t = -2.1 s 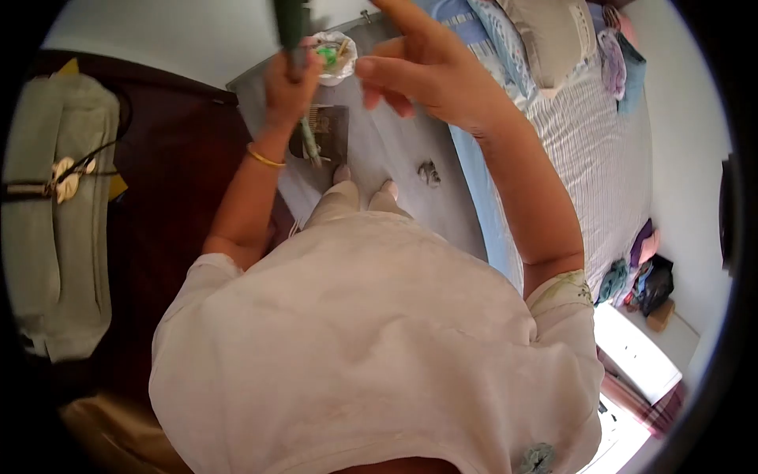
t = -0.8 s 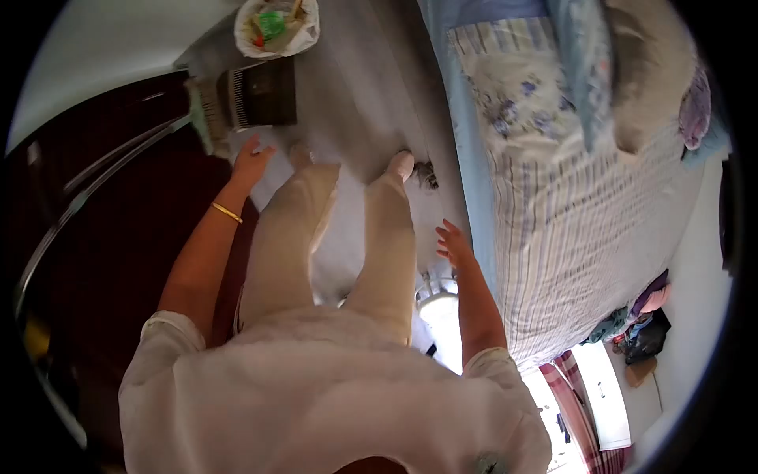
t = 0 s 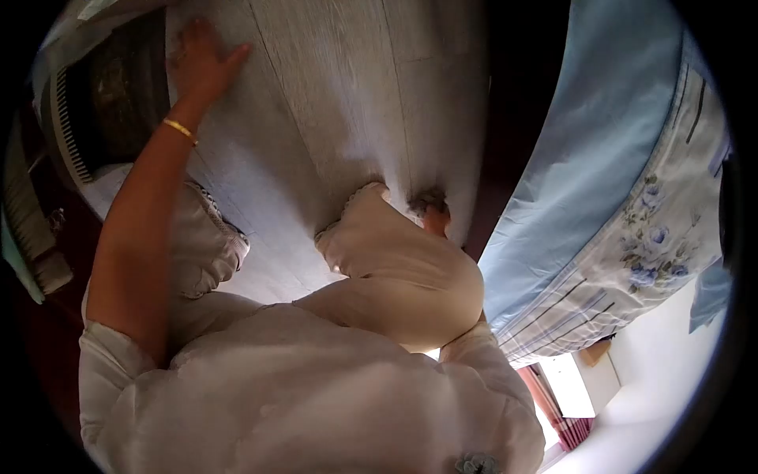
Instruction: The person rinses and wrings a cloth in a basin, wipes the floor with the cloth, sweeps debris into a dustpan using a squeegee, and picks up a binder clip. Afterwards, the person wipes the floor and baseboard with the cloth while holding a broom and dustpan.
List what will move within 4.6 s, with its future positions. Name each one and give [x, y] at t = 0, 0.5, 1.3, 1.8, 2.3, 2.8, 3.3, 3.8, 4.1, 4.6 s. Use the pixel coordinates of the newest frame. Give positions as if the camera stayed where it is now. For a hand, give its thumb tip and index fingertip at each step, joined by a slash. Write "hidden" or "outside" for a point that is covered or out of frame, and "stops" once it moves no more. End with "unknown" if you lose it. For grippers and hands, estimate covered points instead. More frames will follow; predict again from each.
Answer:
gray cloth: [429, 201] [461, 128] [445, 108] [413, 155] stops
blue binder clip: hidden hidden hidden hidden hidden [446, 7] outside outside outside outside
right hand: [425, 208]/[428, 204] [445, 122]/[464, 115] [429, 120]/[455, 104] [475, 80]/[489, 97] [492, 50]/[497, 54] [447, 34]/[470, 24] outside outside outside [466, 41]/outside

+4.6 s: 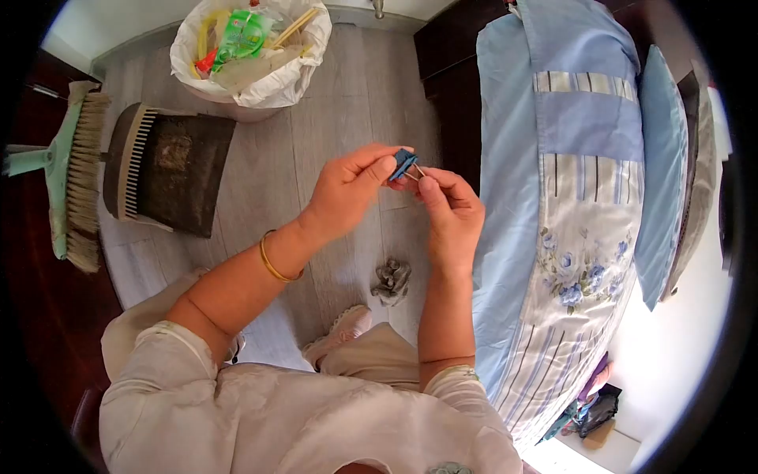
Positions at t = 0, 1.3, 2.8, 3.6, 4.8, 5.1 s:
blue binder clip: [403, 165] [412, 194] [407, 237] [406, 216] [410, 185] [384, 189]
left hand: [389, 163]/[408, 154] [409, 246]/[430, 176] [390, 247]/[414, 215] [391, 218]/[409, 198] [409, 200]/[415, 176] [395, 160]/[405, 166]
right hand: [422, 182]/[424, 167] [397, 240]/[415, 223] [429, 213]/[408, 223] [366, 226]/[396, 191] [404, 200]/[402, 197] [394, 218]/[395, 212]

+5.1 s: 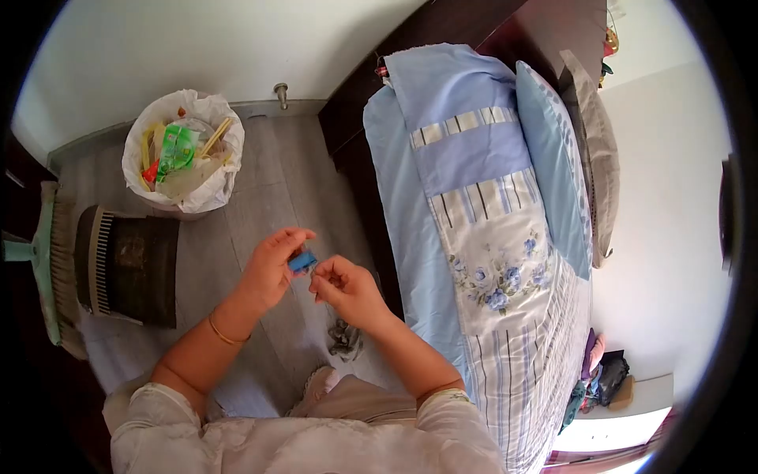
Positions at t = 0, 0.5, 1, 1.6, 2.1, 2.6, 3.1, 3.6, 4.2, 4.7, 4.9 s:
gray cloth: [345, 339] [345, 339] [345, 339] [345, 339] [342, 329] [382, 352] [328, 239] [340, 214] [263, 142] [263, 123] hidden
blue binder clip: [302, 262] [306, 244] [345, 209] hidden hidden hidden hidden hidden hidden hidden hidden
left hand: [303, 240]/[312, 242] [313, 255]/[328, 256] [306, 246]/[326, 237] [276, 246]/[271, 241] [236, 255]/[226, 237] [237, 255]/[228, 236] [236, 255]/[226, 235] [232, 260]/[222, 238] stops
right hand: [314, 281]/[314, 277] [320, 261]/[324, 245] [363, 225]/[360, 202] [541, 89]/[547, 88] [324, 344]/[335, 326] [381, 345]/[392, 347] [313, 248]/[323, 239] [336, 213]/[344, 211] [264, 154]/[267, 148] [260, 133]/[261, 126] [229, 148]/[223, 142]

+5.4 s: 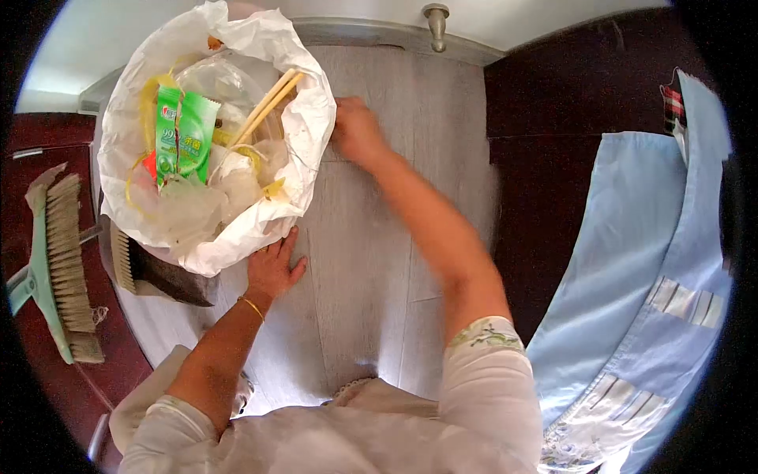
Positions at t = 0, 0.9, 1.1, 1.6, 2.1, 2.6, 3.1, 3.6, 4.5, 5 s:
gray cloth: hidden [400, 230] [420, 204] [383, 283] [374, 323] [390, 360] [382, 365] stops
small dark clip: hidden hidden hidden hidden hidden hidden hidden [394, 390] outside hidden
left hand: [301, 261]/[293, 230] [302, 255]/[295, 226] [302, 257]/[297, 227] [306, 267]/[294, 233] [255, 333]/[249, 313] [262, 334]/[257, 315] [265, 334]/[260, 317] [256, 333]/[247, 314] [255, 396]/[237, 372] [252, 404]/[232, 379]
right hand: [347, 113]/[332, 104] [400, 264]/[399, 248] [407, 224]/[413, 206] [377, 313]/[375, 300] [381, 313]/[387, 302] [366, 372]/[382, 365] [465, 361]/[471, 366] [401, 384]/[404, 383] outside unknown

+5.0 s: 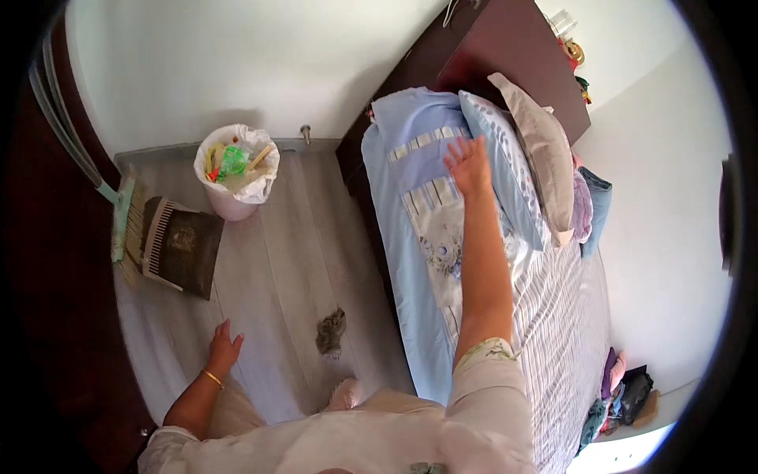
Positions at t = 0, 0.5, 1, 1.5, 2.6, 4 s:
gray cloth: [330, 331] [330, 331] [395, 379] hidden [367, 263] hidden
left hand: [242, 338]/[227, 321] [250, 309]/[236, 285] [256, 304]/[246, 282] [255, 303]/[250, 283] [250, 303]/[239, 282] [317, 297]/[303, 281]
right hand: [481, 137]/[468, 138] [319, 351]/[330, 331] [389, 379]/[395, 379] [410, 365]/[413, 370] [362, 261]/[370, 263] unknown

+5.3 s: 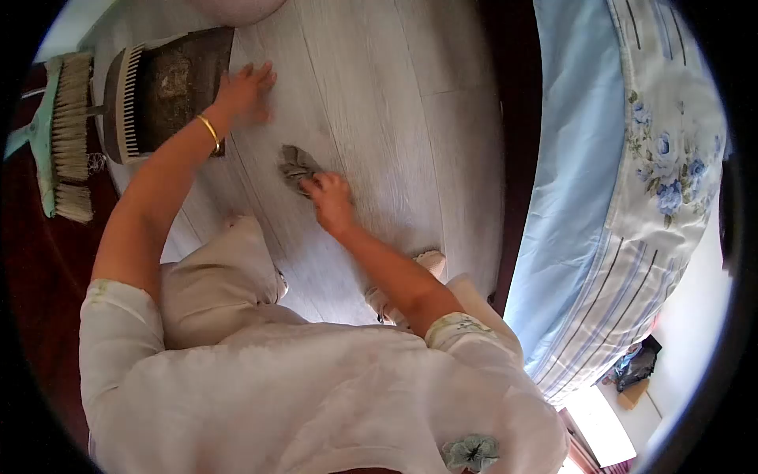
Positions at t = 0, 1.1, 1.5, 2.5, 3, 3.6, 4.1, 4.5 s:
gray cloth: [300, 169] [462, 183] [454, 163] outside outside [323, 24] [450, 129] [480, 177]
left hand: [262, 116]/[272, 71] [260, 119]/[272, 82] [273, 118]/[258, 64] [307, 80]/[273, 25] [307, 85]/[276, 34] [302, 79]/[275, 21] [296, 66]/[273, 27] [136, 1]/[151, 16]
right hand: [327, 188]/[317, 176] [445, 185]/[458, 185] [445, 183]/[463, 178] outside outside [333, 52]/[326, 34] [424, 144]/[437, 131] [456, 180]/[474, 177]

